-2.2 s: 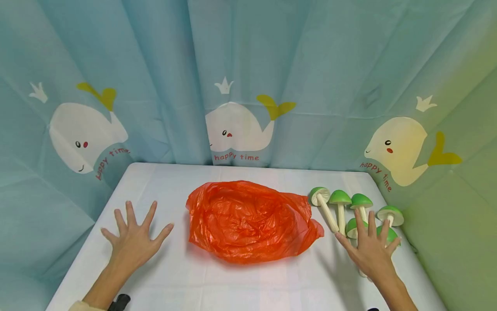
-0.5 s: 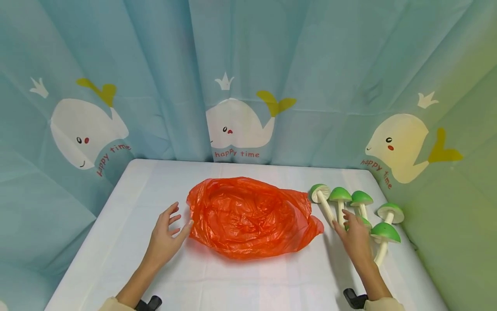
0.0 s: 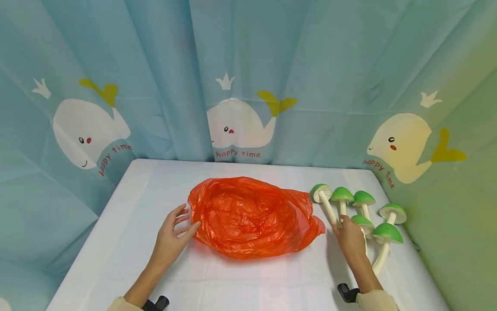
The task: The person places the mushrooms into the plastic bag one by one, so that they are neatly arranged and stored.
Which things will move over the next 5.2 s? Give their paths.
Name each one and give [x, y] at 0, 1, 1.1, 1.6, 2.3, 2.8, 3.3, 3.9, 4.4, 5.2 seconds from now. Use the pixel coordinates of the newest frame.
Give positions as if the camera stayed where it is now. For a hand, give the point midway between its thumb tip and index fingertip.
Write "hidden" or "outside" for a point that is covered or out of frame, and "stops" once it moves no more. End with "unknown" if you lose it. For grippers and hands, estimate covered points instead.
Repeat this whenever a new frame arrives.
green-capped toy mushroom: [325, 202] [321, 204] [321, 204] [323, 201] [327, 181] [312, 174] [259, 195] [230, 210] [222, 204] [213, 205]
right hand: [338, 222] [332, 225] [330, 224] [326, 217] [328, 202] [313, 201] [268, 220] [238, 227] [220, 224] [211, 229]

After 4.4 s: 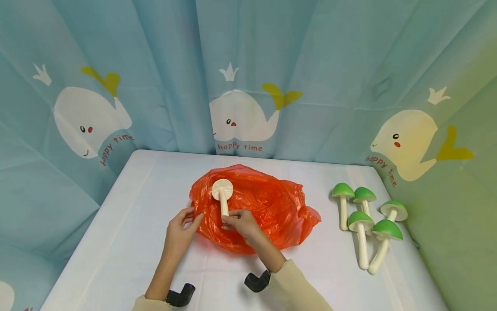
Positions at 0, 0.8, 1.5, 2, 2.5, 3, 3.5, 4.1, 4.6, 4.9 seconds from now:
green-capped toy mushroom: [223, 198] [214, 198] [212, 203] stops
left hand: [200, 212] [198, 213] [193, 214] [193, 214] [191, 217] stops
right hand: [221, 218] [212, 222] [205, 230] [213, 223] [244, 214] [315, 212] [354, 241] [355, 245] [350, 242] [362, 246]

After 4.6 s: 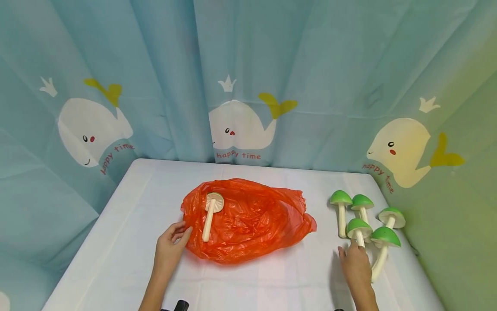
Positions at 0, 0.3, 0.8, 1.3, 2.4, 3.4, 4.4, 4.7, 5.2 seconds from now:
green-capped toy mushroom: [360, 240] [360, 240] [359, 241] [358, 240] [335, 207] [278, 196] [236, 207] [237, 207] [234, 213]
right hand: [349, 248] [361, 252] [363, 267] [363, 264] [332, 228] [279, 222] [237, 222] [236, 222] [231, 229]

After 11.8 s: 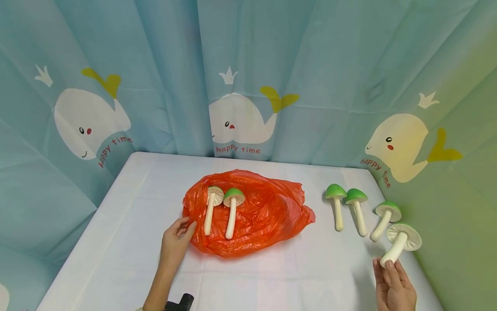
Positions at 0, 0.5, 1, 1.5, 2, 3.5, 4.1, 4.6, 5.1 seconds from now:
green-capped toy mushroom: [399, 244] [363, 215] [318, 201] [280, 201] [259, 206] [254, 214] stops
right hand: [391, 259] [354, 234] [310, 224] [275, 225] [258, 227] [251, 234] [262, 229] [307, 222] [342, 218]

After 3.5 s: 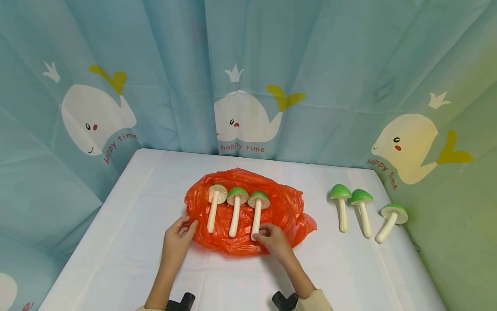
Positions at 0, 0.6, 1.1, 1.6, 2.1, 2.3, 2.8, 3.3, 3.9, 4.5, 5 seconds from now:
green-capped toy mushroom: [342, 206] [342, 206] [342, 206] [342, 206] [342, 206] [341, 205] [339, 205] [337, 196] [328, 184] [293, 193] [267, 206]
right hand: [254, 233] [266, 229] [311, 222] [347, 219] [346, 227] [346, 226] [344, 221] [341, 216] [327, 209] [295, 225] [277, 233]

